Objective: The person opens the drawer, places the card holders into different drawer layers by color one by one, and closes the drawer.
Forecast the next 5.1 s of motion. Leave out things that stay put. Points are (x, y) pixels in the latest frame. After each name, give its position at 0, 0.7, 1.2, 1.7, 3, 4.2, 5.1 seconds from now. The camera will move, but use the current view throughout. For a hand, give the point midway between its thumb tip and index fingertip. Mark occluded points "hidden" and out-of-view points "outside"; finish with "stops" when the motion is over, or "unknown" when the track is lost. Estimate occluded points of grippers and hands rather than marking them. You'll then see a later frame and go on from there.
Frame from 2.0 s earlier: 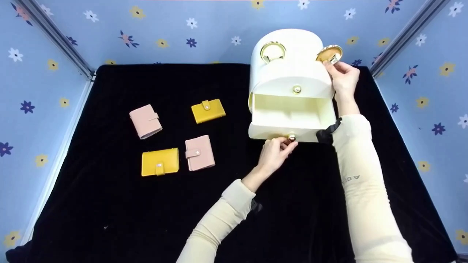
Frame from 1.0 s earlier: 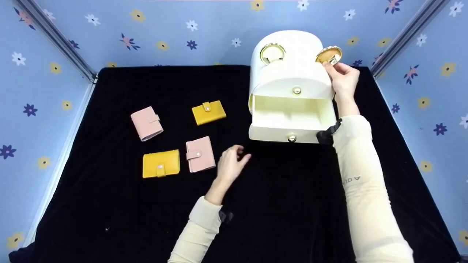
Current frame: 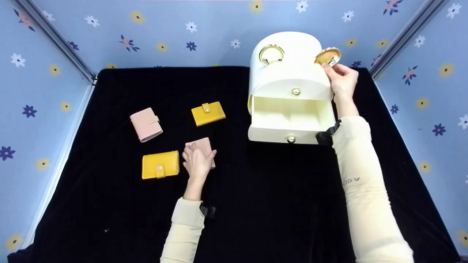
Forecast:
pink card holder: (200, 154) (200, 154) (202, 152) (207, 139) (263, 102) (289, 104) (282, 121)
left hand: (200, 144) (196, 146) (198, 145) (203, 135) (255, 101) (283, 102) (257, 104)

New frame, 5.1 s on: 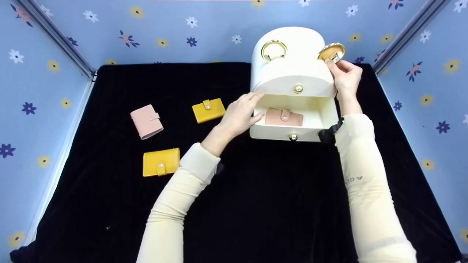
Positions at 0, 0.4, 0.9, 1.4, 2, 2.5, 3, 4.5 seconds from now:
left hand: (259, 101) (236, 98) (207, 97) (180, 97) (155, 104) (145, 113) (143, 115) (142, 114)

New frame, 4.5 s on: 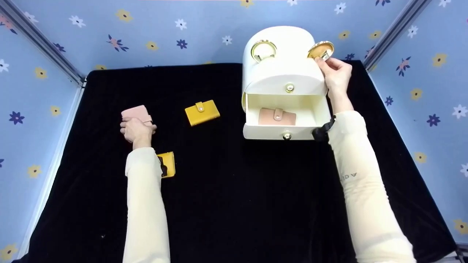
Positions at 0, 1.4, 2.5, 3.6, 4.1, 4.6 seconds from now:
pink card holder: (138, 121) (169, 112) (208, 115) (253, 105) (270, 104) (277, 106)
left hand: (133, 119) (162, 113) (197, 116) (242, 106) (256, 105) (265, 106)

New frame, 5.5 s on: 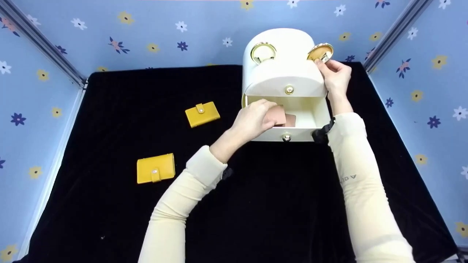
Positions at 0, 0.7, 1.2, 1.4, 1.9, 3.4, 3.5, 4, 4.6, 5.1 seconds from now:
white rectangular drawer with gold knob: (287, 124) (287, 124) (287, 124) (287, 123) (286, 123) (285, 109) (284, 108) stops
left hand: (271, 110) (279, 126) (281, 136) (281, 139) (284, 140) (281, 116) (280, 114) (279, 109) (277, 115) (276, 119)

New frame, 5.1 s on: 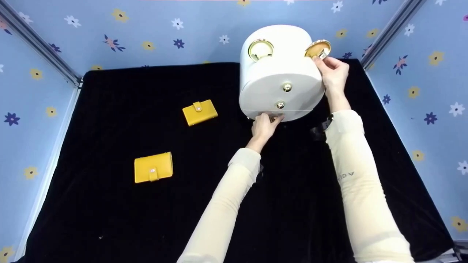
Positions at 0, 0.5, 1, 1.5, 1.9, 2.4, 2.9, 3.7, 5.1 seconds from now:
white curved drawer with gold knob: (279, 116) (277, 116) (277, 116) (277, 116) (277, 119) (279, 125) (280, 130) (281, 136) (281, 136)
left hand: (273, 117) (272, 118) (273, 118) (273, 121) (274, 127) (277, 138) (279, 149) (279, 161) (256, 163)

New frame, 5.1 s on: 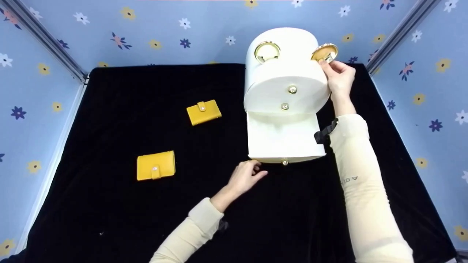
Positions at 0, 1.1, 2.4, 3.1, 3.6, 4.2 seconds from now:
yellow card holder: (156, 165) (156, 165) (158, 164) (159, 164) (166, 160) (183, 152)
left hand: (258, 165) (197, 157) (163, 160) (164, 159) (170, 156) (187, 149)

